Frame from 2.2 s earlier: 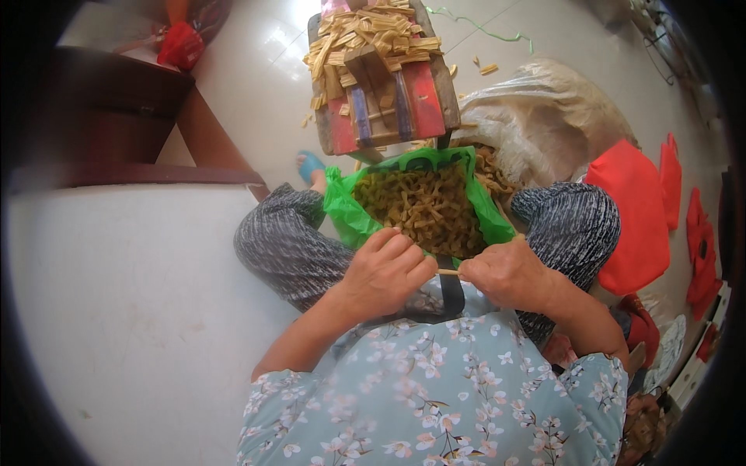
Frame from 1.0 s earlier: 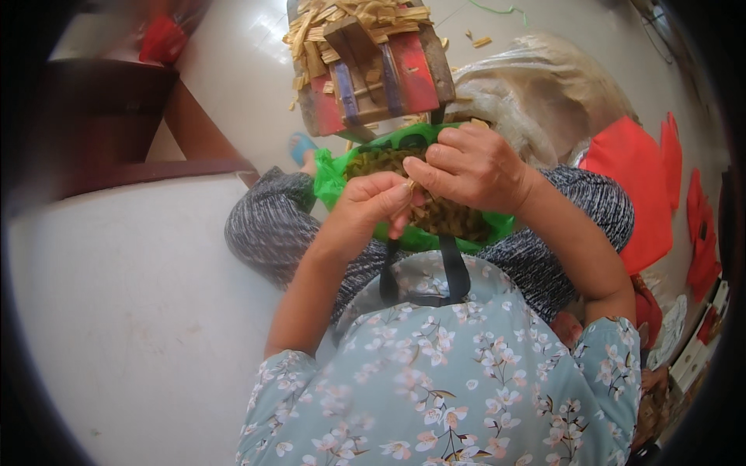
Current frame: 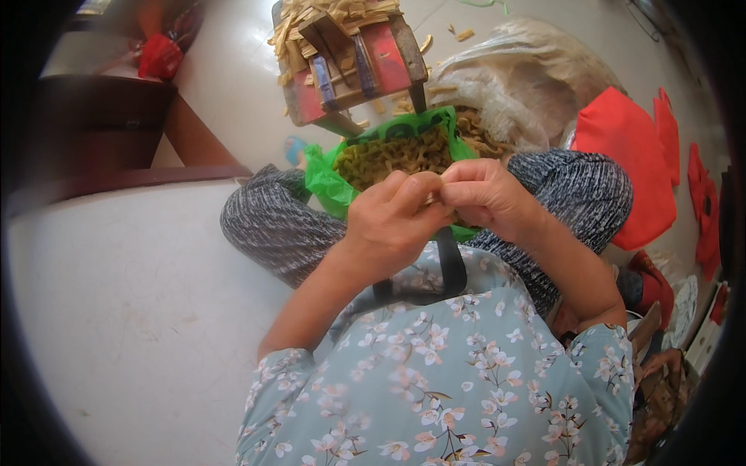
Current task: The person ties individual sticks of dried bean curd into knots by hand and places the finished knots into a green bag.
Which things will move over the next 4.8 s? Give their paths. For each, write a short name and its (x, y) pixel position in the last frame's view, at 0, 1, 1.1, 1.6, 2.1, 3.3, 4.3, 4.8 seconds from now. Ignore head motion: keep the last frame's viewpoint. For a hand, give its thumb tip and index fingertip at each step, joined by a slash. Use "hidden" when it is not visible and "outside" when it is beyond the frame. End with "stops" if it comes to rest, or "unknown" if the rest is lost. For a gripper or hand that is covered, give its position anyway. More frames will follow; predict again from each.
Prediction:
dried bean curd stick: (438, 196) (444, 201) (443, 202) (435, 198) (437, 202) (455, 218) (401, 31) (416, 156)
left hand: (435, 217)/(437, 207) (435, 219)/(437, 213) (437, 223)/(437, 215) (433, 216)/(428, 216) (391, 180)/(399, 188) (441, 222)/(441, 206) (325, 87)/(323, 81) (395, 161)/(400, 162)
right hand: (445, 185)/(443, 196) (449, 209)/(431, 172) (449, 210)/(430, 172) (445, 205)/(425, 172) (471, 209)/(469, 198) (465, 223)/(467, 218) (422, 45)/(429, 48) (433, 155)/(438, 153)

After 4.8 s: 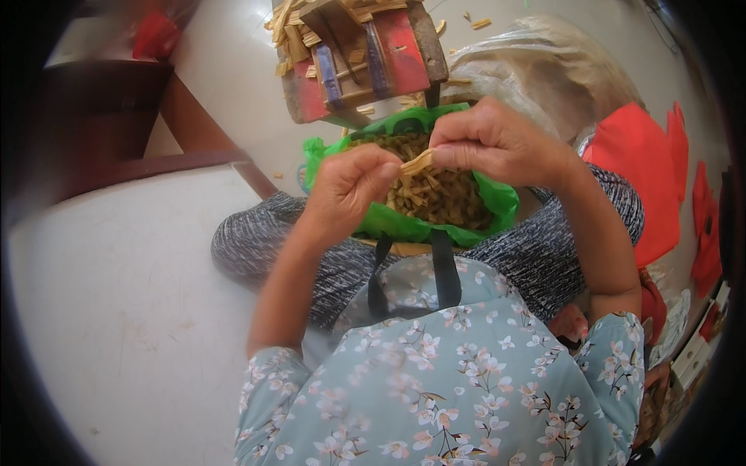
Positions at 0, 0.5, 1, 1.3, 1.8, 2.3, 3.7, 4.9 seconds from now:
dried bean curd stick: (417, 163) (380, 161) (452, 199) (438, 195) (429, 189) (437, 187) (428, 179) (413, 157)
left hand: (395, 168)/(400, 167) (362, 233)/(380, 217) (430, 231)/(435, 226) (420, 201)/(416, 211) (407, 193)/(412, 189) (432, 202)/(431, 192) (415, 181)/(413, 170) (382, 169)/(382, 159)
right hand: (437, 165)/(441, 162) (437, 187)/(436, 180) (459, 198)/(450, 209) (464, 189)/(456, 194) (443, 195)/(447, 192) (446, 179)/(447, 170) (463, 201)/(456, 188) (446, 159)/(449, 156)

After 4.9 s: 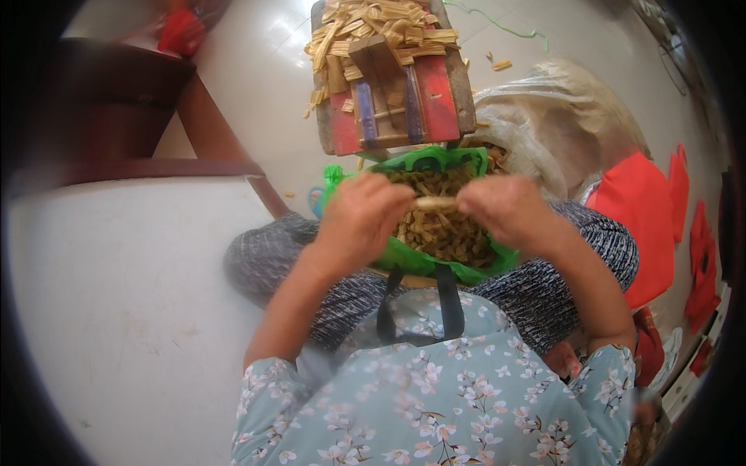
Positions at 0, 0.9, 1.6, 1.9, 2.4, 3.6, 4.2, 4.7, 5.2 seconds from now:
dried bean curd stick: (435, 203) (439, 145) (409, 210) (442, 222) (453, 232) (434, 205) (434, 211) (423, 217) (443, 273)
left hand: (404, 212)/(407, 202) (357, 146)/(356, 131) (380, 260)/(396, 257) (432, 249)/(439, 240) (436, 228)/(441, 223) (451, 230)/(444, 228) (441, 221)/(432, 212) (390, 194)/(390, 194) (419, 271)/(418, 265)
right hand: (465, 207)/(468, 205) (467, 149)/(468, 157) (448, 227)/(453, 214) (458, 240)/(451, 254) (477, 233)/(468, 231) (444, 194)/(436, 176) (441, 201)/(434, 185) (448, 232)/(445, 229) (460, 283)/(472, 279)

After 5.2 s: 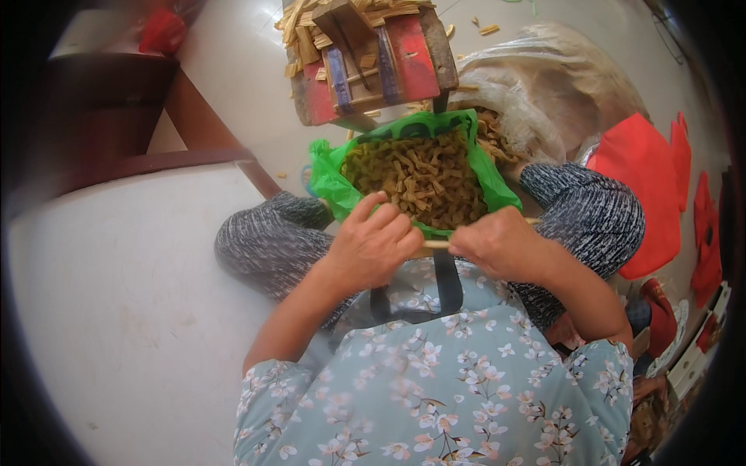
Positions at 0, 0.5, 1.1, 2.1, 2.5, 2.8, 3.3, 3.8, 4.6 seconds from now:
dried bean curd stick: (436, 245) (377, 63) (400, 127) (445, 189) (445, 179) (433, 192) (433, 182) (432, 201) (447, 224)
left hand: (411, 243)/(409, 237) (339, 80)/(336, 79) (339, 122)/(343, 117) (434, 216)/(439, 208) (426, 202)/(432, 194) (410, 191)/(422, 181) (429, 201)/(426, 192) (417, 199)/(415, 203) (426, 234)/(435, 218)
right hand: (456, 255)/(468, 250) (435, 68)/(423, 60) (446, 122)/(427, 109) (453, 188)/(450, 204) (458, 179)/(451, 186) (450, 192)/(444, 190) (445, 184)/(438, 167) (441, 208)/(449, 211) (454, 235)/(473, 229)

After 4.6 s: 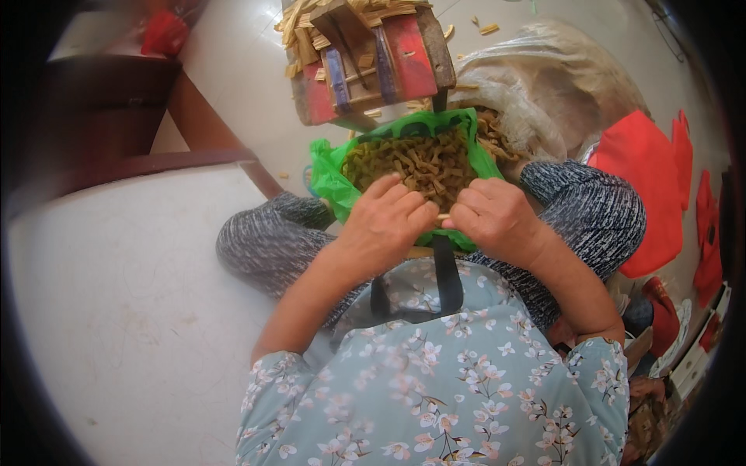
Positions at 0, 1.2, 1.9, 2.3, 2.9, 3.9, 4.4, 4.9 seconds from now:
dried bean curd stick: (443, 218) (427, 48) (402, 175) hidden hidden hidden hidden hidden
left hand: (423, 228)/(431, 212) (295, 105)/(300, 98) (386, 185)/(387, 159) (430, 276)/(438, 262) (380, 192)/(380, 185) (422, 229)/(424, 217) (427, 305)/(442, 298) (409, 224)/(403, 216)
right hand: (451, 228)/(468, 222) (444, 53)/(449, 53) (436, 156)/(431, 149) (444, 272)/(454, 271) (428, 181)/(432, 179) (426, 227)/(431, 240) (453, 319)/(468, 314) (498, 144)/(501, 145)

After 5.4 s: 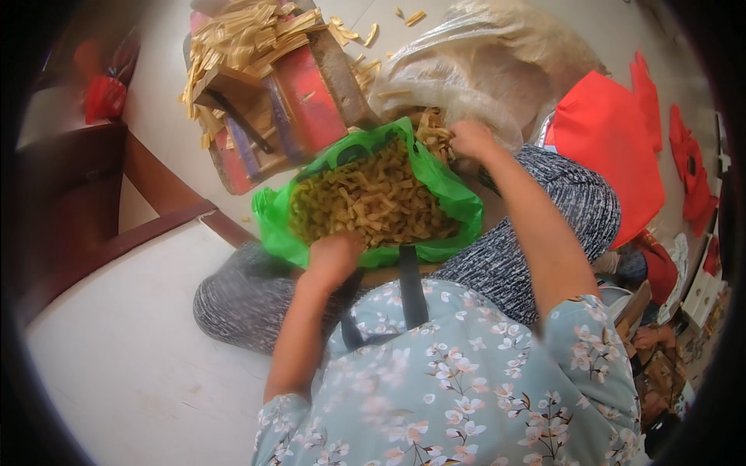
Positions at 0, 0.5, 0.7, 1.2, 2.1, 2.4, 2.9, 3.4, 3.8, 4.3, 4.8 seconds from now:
dried bean curd stick: (441, 135) (525, 237) (478, 227) (414, 206) (395, 278) (393, 279) (385, 246) (369, 247) (375, 239) (370, 236) (375, 227)
left hand: (359, 250)/(357, 241) (348, 241)/(360, 206) (445, 276)/(455, 239) (377, 277)/(382, 283) (399, 319)/(393, 314) (360, 276)/(357, 268) (385, 271)/(373, 265) (338, 241)/(334, 245) (298, 227)/(313, 221) (361, 245)/(354, 226) (353, 255)/(328, 235)
right hand: (451, 142)/(453, 140) (572, 88)/(511, 84) (497, 99)/(450, 96) (476, 172)/(478, 133) (401, 295)/(399, 300) (408, 282)/(401, 271) (391, 247)/(386, 226) (395, 245)/(384, 229) (411, 253)/(411, 241) (409, 250)/(396, 238) (410, 242)/(409, 236)

